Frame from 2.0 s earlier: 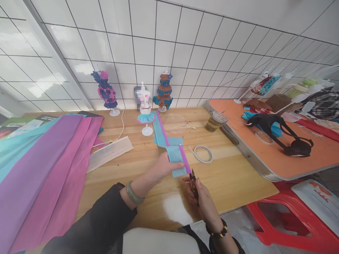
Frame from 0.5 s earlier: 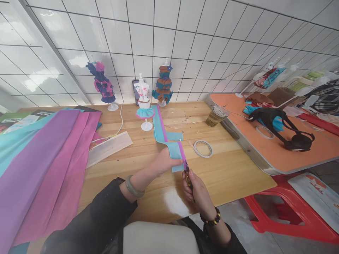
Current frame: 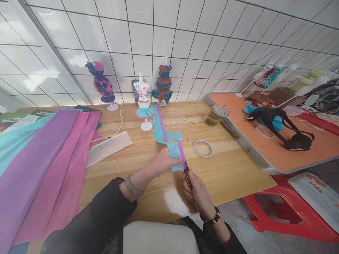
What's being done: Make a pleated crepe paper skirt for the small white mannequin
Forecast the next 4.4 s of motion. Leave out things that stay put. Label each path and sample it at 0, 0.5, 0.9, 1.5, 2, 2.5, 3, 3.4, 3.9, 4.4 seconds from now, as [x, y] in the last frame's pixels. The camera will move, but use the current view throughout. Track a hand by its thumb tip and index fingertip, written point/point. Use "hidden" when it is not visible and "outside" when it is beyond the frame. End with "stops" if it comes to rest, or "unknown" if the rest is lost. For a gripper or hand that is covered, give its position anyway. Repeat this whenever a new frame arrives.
small dark scissors: [188, 179] [187, 176] [186, 174] [184, 170] [184, 170] [185, 171] [185, 170] stops
left hand: [184, 161]/[183, 153] [184, 160]/[183, 150] [184, 159]/[181, 150] [181, 155]/[179, 147] [181, 156]/[180, 147] [182, 158]/[180, 150] [184, 162]/[183, 154] stops
right hand: [189, 169]/[183, 178] [187, 168]/[182, 178] [187, 168]/[183, 177] [185, 164]/[181, 174] [185, 163]/[179, 173] [186, 163]/[178, 172] [186, 162]/[185, 177] stops

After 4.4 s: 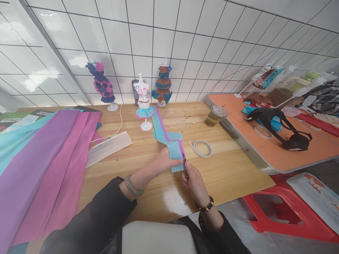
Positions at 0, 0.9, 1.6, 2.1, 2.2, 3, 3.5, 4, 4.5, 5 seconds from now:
long turquoise paper strip with purple edging: [169, 143] [169, 145] [172, 146] [171, 146] [171, 146] [172, 146] [172, 147] [171, 147] [172, 148] [174, 150]
left hand: [186, 162]/[183, 155] [183, 156]/[183, 149] [186, 162]/[184, 156] [185, 162]/[183, 156] [185, 162]/[184, 155] [185, 162]/[184, 156] [185, 163]/[183, 157] [181, 156]/[180, 153] [184, 159]/[182, 149] [185, 161]/[183, 151]

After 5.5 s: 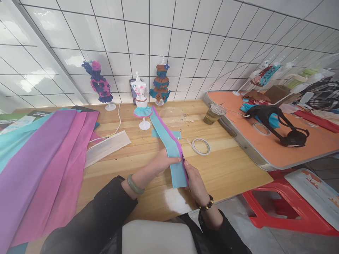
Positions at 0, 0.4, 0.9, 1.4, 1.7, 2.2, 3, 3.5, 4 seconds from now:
left hand: [184, 161]/[181, 154] [183, 160]/[181, 154] [179, 155]/[178, 152] [182, 158]/[180, 150] [182, 158]/[180, 148] [183, 160]/[181, 150] stops
right hand: [186, 161]/[181, 174] [184, 162]/[181, 172] [182, 164]/[181, 175] [185, 162]/[175, 165] [186, 162]/[174, 164] [185, 161]/[174, 160] [185, 161]/[174, 161] [185, 161]/[175, 163] [183, 162]/[176, 168]

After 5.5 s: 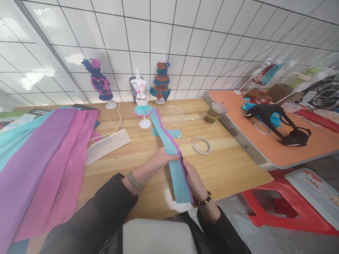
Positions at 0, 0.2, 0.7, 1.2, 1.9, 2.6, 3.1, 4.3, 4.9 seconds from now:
long turquoise paper strip with purple edging: [173, 152] [173, 152] [173, 153] [173, 153] [174, 156] [173, 157] [175, 161] stops
right hand: [183, 158]/[173, 161] [184, 158]/[172, 161] [184, 158]/[173, 163] [183, 159]/[175, 165] [182, 161]/[176, 168] [185, 162]/[175, 164] [185, 159]/[173, 160] [184, 158]/[174, 161] [183, 159]/[176, 166]

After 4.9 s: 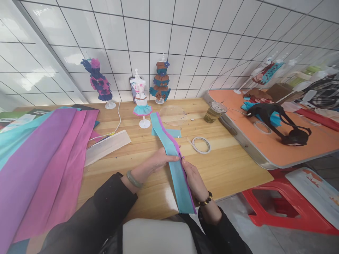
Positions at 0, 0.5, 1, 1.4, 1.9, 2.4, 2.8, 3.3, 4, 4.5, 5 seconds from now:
left hand: [181, 159]/[181, 152] [178, 155]/[177, 150] [181, 159]/[180, 154] [182, 160]/[180, 155] [182, 160]/[180, 155] [182, 160]/[181, 155] [182, 160]/[181, 156] [180, 154]/[181, 153] [178, 153]/[176, 148] [180, 155]/[179, 150] [181, 156]/[179, 152]
right hand: [182, 159]/[176, 166] [181, 161]/[178, 171] [184, 158]/[173, 162] [184, 158]/[172, 161] [184, 158]/[173, 159] [183, 157]/[173, 160] [183, 157]/[174, 162] [182, 158]/[179, 168] [182, 158]/[179, 170] [182, 155]/[173, 162] [183, 155]/[175, 164]

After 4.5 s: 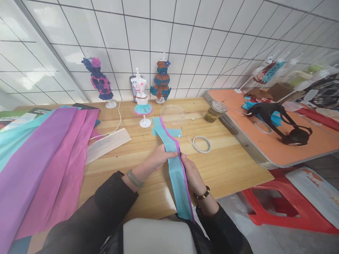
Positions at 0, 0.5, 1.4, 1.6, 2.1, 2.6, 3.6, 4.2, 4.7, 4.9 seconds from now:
left hand: [180, 154]/[180, 149] [181, 155]/[180, 150] [180, 155]/[179, 149] [180, 155]/[179, 150] [180, 155]/[179, 150] [176, 148]/[176, 147] [180, 153]/[179, 148] stops

